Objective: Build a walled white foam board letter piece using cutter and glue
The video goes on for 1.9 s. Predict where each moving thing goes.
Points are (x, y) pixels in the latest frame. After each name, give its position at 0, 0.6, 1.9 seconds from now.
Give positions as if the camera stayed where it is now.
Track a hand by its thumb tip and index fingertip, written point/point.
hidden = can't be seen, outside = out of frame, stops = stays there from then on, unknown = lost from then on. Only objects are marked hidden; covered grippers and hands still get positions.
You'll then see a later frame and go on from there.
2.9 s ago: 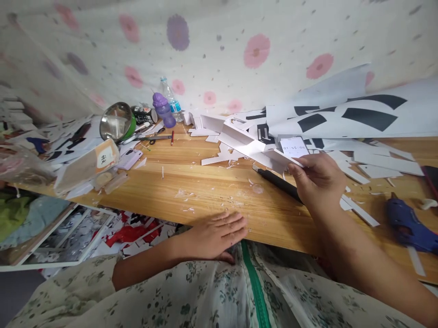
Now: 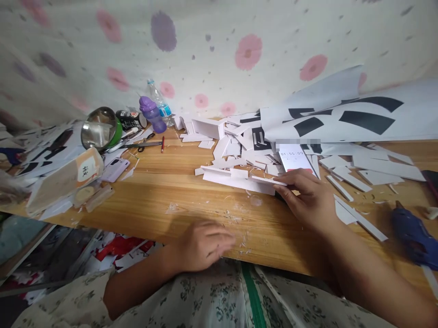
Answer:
white foam board letter piece: (241, 180) (231, 191) (230, 190)
left hand: (228, 243)/(236, 240) (227, 210)/(223, 216) (224, 210)/(225, 215)
right hand: (277, 185)/(275, 184) (263, 191)/(259, 190) (262, 191)/(257, 188)

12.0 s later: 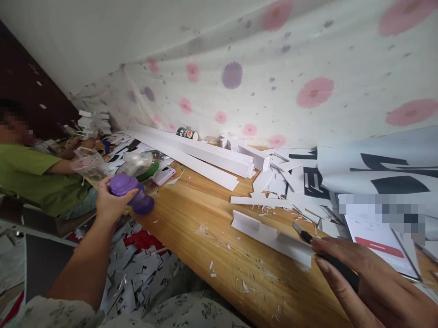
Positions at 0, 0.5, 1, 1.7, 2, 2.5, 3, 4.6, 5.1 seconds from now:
purple sippy bottle: (131, 193) (137, 192) (145, 191) hidden hidden hidden hidden hidden hidden
bundle of long white foam strips: (195, 150) (195, 150) (195, 150) (195, 150) (195, 150) (196, 149) (194, 144) (196, 123) (203, 122)

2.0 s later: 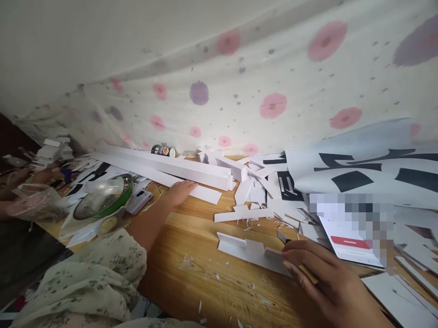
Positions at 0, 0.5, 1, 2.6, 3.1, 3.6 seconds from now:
bundle of long white foam strips: (174, 167) (172, 167) (170, 162) (169, 140) (176, 139) (184, 132)
left hand: (185, 193)/(198, 186) (185, 187)/(195, 177) (194, 168)/(195, 164) unknown
right hand: (290, 264)/(282, 261) (291, 259)/(283, 255) (238, 202)/(232, 177) (219, 141)/(224, 138) (211, 139)/(219, 133) (208, 130)/(217, 116)

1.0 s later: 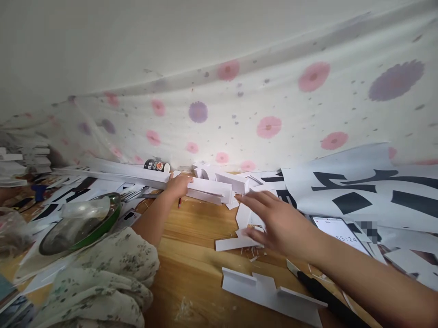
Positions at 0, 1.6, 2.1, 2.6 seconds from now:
bundle of long white foam strips: (164, 179) (164, 157) (173, 155) (181, 149)
right hand: (244, 230)/(236, 200) (217, 159)/(222, 156) (210, 157)/(218, 151) (208, 148)/(216, 134)

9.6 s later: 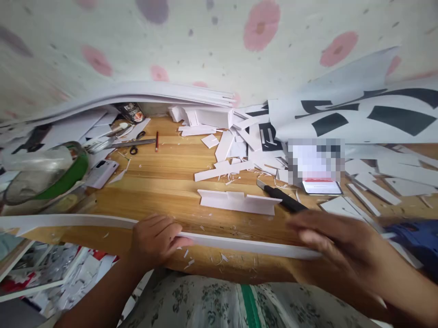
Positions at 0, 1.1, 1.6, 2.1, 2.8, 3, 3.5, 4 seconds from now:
long white foam strip: (154, 229) (169, 233) (181, 220) (183, 220) (180, 219) (177, 219) stops
left hand: (188, 230)/(177, 234) (193, 237)/(182, 233) (191, 217)/(181, 219) (188, 220)/(182, 221) (201, 220)/(194, 216) (213, 223)/(208, 216) (218, 221)/(208, 219) (215, 221)/(210, 218)
right hand: (294, 233)/(283, 224) (315, 222)/(309, 221) (343, 250)/(336, 240) (321, 231)/(319, 232) (318, 231)/(318, 233) (317, 231)/(319, 234) (317, 232)/(317, 233) (336, 227)/(331, 222)

